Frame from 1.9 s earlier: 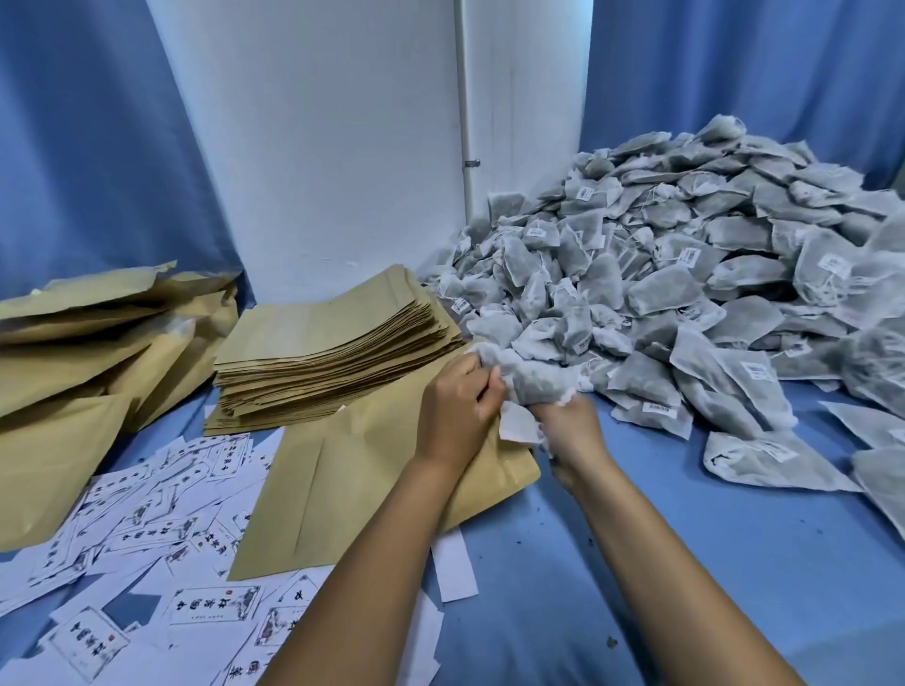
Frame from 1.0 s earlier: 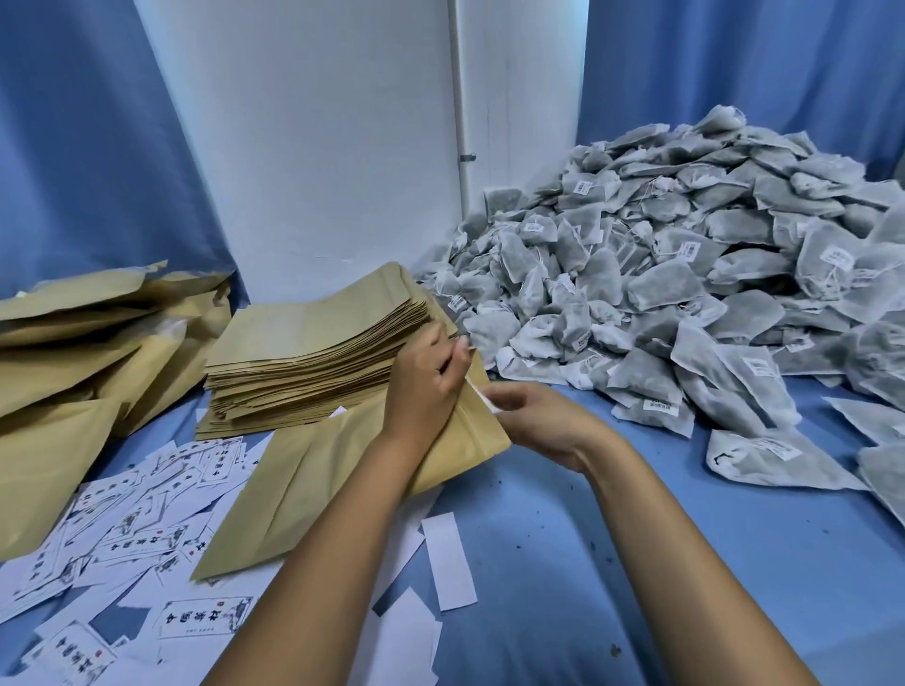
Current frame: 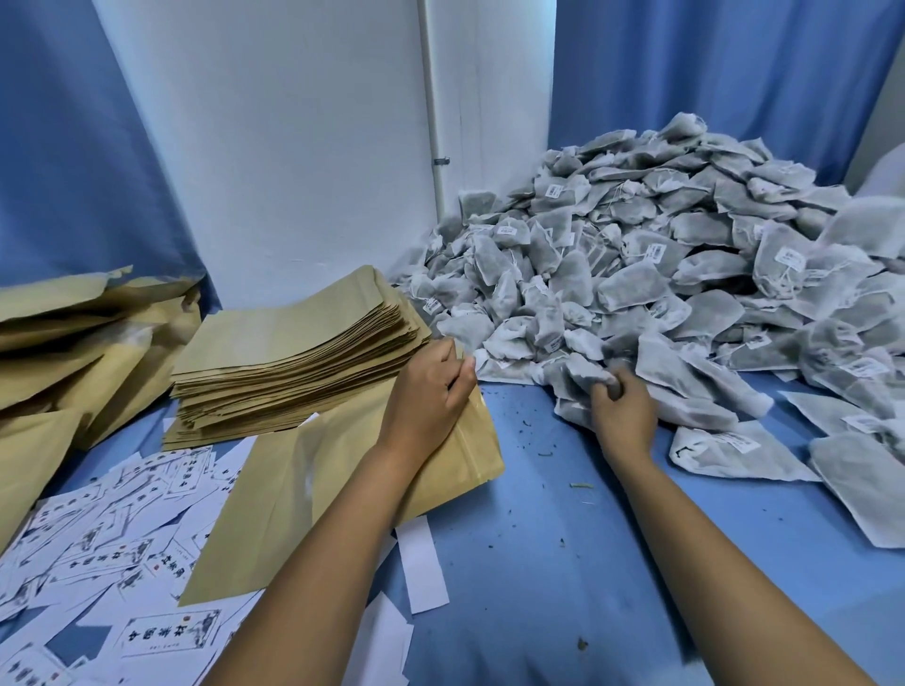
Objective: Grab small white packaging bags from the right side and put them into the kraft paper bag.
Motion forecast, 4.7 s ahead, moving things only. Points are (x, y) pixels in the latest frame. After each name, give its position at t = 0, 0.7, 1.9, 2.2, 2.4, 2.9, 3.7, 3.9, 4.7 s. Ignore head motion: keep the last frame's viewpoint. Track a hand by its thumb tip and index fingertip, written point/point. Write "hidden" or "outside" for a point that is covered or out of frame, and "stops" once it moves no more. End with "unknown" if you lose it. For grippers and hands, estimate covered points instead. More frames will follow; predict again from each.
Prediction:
kraft paper bag with window: (344, 478) (337, 479) (312, 480) (319, 480) (359, 460) (346, 450) (323, 445) (309, 404) (161, 496)
bunch of small white sachets: (583, 386) (557, 368) (470, 429) (484, 407) hidden hidden hidden hidden hidden
left hand: (468, 349)/(448, 389) (455, 354)/(439, 390) (434, 347)/(423, 384) (445, 350)/(436, 388) (500, 355)/(479, 391) (454, 330)/(439, 361) (464, 324)/(450, 362) (511, 329)/(479, 366) (277, 363)/(282, 413)
right hand: (602, 385)/(597, 382) (576, 374)/(569, 355) (462, 402)/(427, 393) (458, 443)/(430, 422) (459, 431)/(438, 428) (477, 445)/(467, 445) (448, 429)/(427, 425) (455, 385)/(419, 390) (371, 439)/(364, 441)

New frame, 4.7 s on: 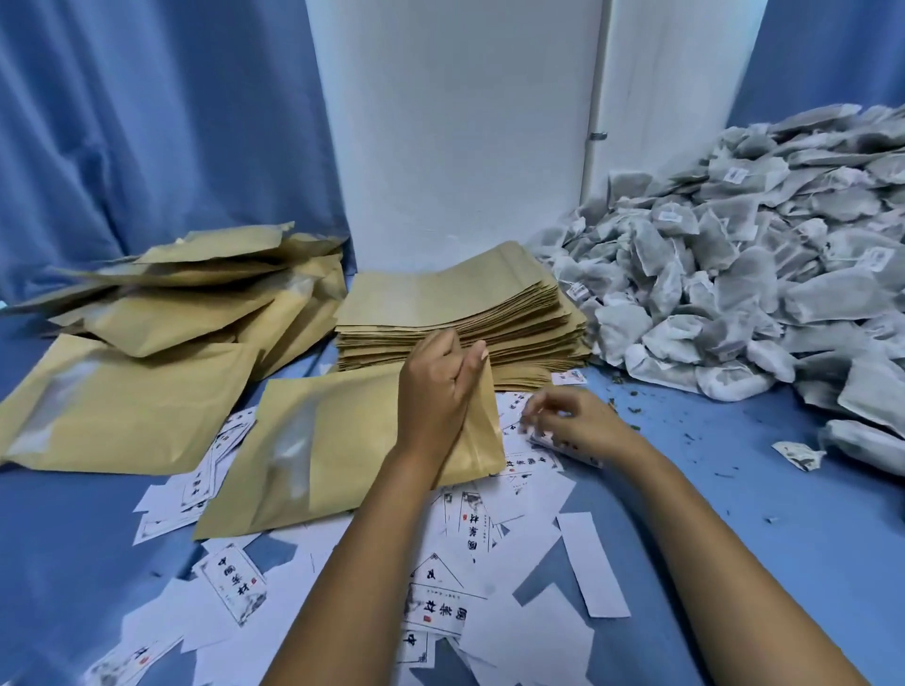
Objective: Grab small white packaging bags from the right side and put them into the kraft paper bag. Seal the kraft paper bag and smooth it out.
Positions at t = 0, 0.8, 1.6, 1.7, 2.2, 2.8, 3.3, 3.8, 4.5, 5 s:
kraft paper bag with window: (356, 438) (359, 444) (362, 441) (363, 442) (366, 441) (365, 452) (466, 287) (491, 329) stops
white printed label card: (563, 447) (514, 397) hidden hidden hidden hidden hidden hidden hidden hidden
left hand: (475, 329)/(460, 380) (480, 360)/(470, 404) (480, 362)/(468, 408) (481, 362)/(470, 407) (485, 362)/(477, 405) (523, 407)/(499, 442) (461, 359)/(439, 350) (466, 401)/(461, 405) (474, 398)/(464, 395) (484, 402)/(475, 398)
right hand: (530, 421)/(525, 422) (516, 393)/(513, 385) (472, 426)/(470, 413) (465, 427)/(457, 432) (512, 376)/(507, 397) (497, 416)/(478, 416) (552, 357)/(565, 345) (580, 358)/(573, 363) (545, 372)/(558, 383) (534, 381)/(560, 400)

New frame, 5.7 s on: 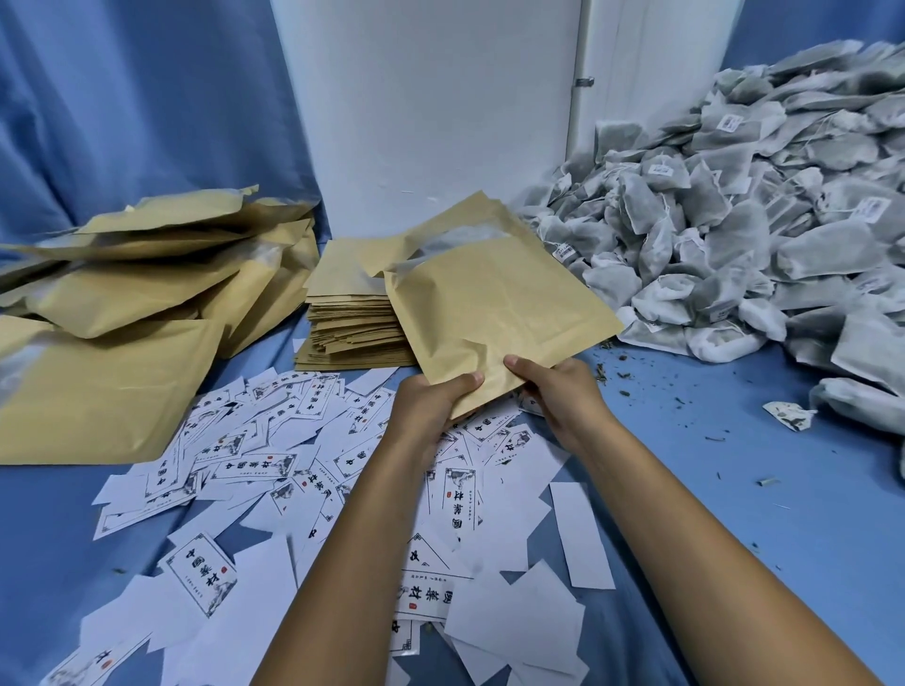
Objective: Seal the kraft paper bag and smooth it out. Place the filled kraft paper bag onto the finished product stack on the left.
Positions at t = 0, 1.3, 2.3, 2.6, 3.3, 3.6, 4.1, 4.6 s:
kraft paper bag with window: (485, 297) (492, 302) (493, 301) (488, 289) (291, 172) outside stops
kraft paper bag with window: (348, 269) (348, 269) (348, 269) (348, 269) (348, 269) (348, 269) (404, 244) (400, 264)
left hand: (483, 376)/(475, 373) (481, 376)/(468, 397) (458, 380)/(450, 388) (458, 367)/(442, 360) (281, 293)/(267, 270) (247, 319)/(223, 317) (324, 331)/(310, 311) (381, 345)/(389, 292)
right hand: (505, 358)/(526, 382) (507, 355)/(513, 364) (579, 344)/(588, 336) (586, 343)/(578, 347) (445, 276)/(456, 256) (424, 322)/(416, 262) (461, 302)/(446, 262) (456, 340)/(452, 340)

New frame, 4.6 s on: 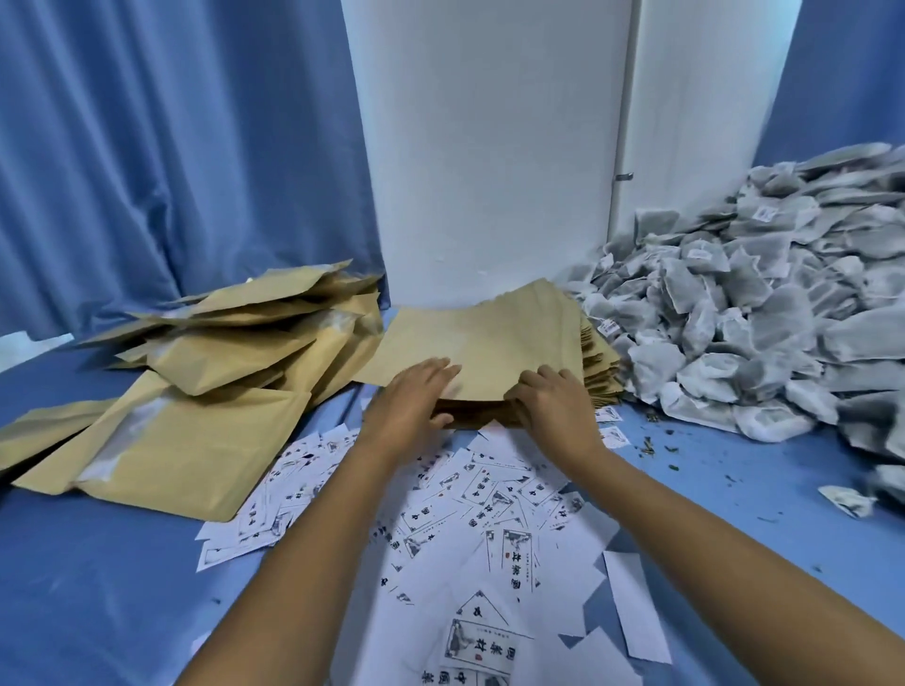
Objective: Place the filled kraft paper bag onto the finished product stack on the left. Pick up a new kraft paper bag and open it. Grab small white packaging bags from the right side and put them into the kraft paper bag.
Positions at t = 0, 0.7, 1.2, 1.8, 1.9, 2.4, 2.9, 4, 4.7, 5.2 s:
kraft paper bag with window: (478, 347) (559, 486) (610, 508) (606, 500) (613, 477) (653, 372) (672, 432) (644, 444) (636, 446) (631, 445)
bunch of small white sachets: hidden hidden hidden hidden hidden hidden hidden (757, 382) (783, 389) (716, 409)
left hand: (447, 409)/(456, 363) (657, 451)/(623, 474) (708, 452)/(677, 475) (693, 462)/(685, 479) (699, 461)/(694, 479) (734, 433)/(714, 445) (809, 450)/(776, 447) (699, 375)/(652, 393) (690, 356)/(656, 385) (676, 349)/(641, 386)
right hand: (515, 408)/(511, 408) (651, 509)/(632, 450) (704, 472)/(688, 433) (704, 479)/(689, 477) (728, 482)/(711, 481) (712, 452)/(705, 457) (695, 431)/(716, 431) (774, 403)/(799, 377) (819, 401)/(787, 379) (723, 437)/(734, 401)

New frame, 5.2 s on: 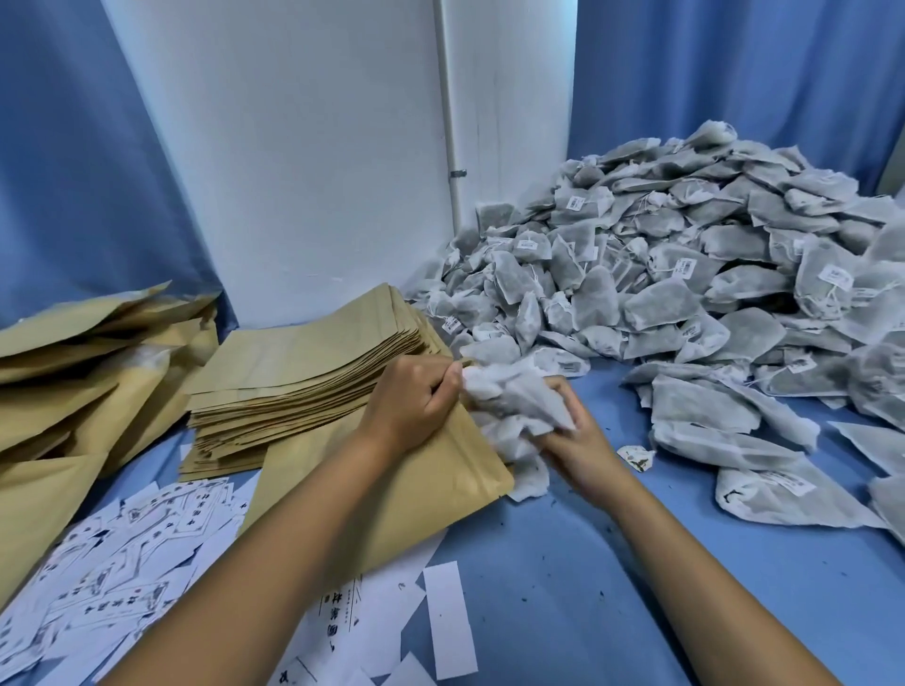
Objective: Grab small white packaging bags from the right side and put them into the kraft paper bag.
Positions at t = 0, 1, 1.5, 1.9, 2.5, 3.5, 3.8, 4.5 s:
kraft paper bag with window: (371, 481) (365, 467) (356, 475) (361, 474) (360, 450) (354, 454) (358, 459) (282, 380)
bunch of small white sachets: hidden (509, 397) (537, 365) (464, 385) hidden hidden hidden hidden
white printed label card: hidden (455, 487) (455, 487) (447, 486) (436, 484) (444, 377) hidden hidden
left hand: (456, 356)/(433, 396) (433, 337)/(410, 377) (427, 340)/(405, 380) (445, 340)/(428, 381) (398, 307)/(380, 347) (398, 314)/(385, 355) (415, 316)/(401, 359) (454, 297)/(441, 318)
right hand: (518, 429)/(527, 392) (502, 408)/(514, 370) (539, 372)/(544, 366) (435, 400)/(430, 397) (438, 493)/(434, 460) (450, 373)/(435, 365) (422, 423)/(415, 436) (391, 295)/(418, 278)

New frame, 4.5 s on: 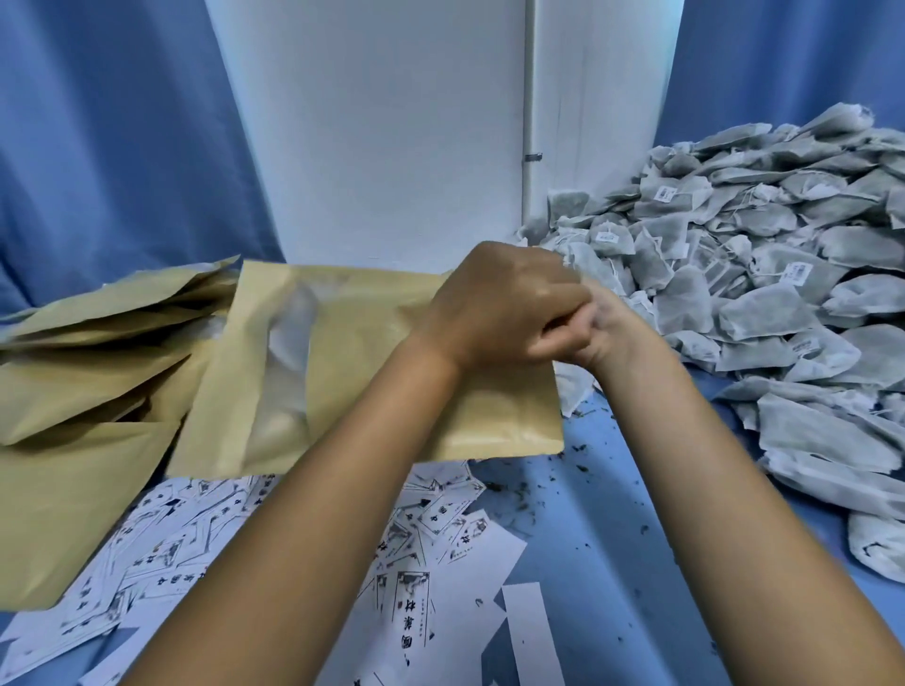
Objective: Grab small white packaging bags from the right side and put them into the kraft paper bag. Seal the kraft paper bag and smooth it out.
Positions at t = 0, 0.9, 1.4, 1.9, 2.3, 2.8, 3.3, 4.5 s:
kraft paper bag with window: (375, 368) (417, 351) (391, 371) (396, 371) (414, 375) (440, 363) (433, 361) (424, 364)
left hand: (580, 289)/(556, 312) (433, 394)/(461, 388) (446, 421)/(464, 411) (445, 424)/(465, 410) (445, 444)/(475, 434) (438, 439)/(444, 436) (446, 453)/(435, 449) (439, 448)/(430, 443)
right hand: (499, 282)/(526, 265) (488, 387)/(485, 399) (462, 422)/(472, 436) (466, 417)/(468, 430) (536, 338)/(498, 350) (535, 365)/(535, 365) (538, 381)/(540, 380) (506, 392)/(508, 397)

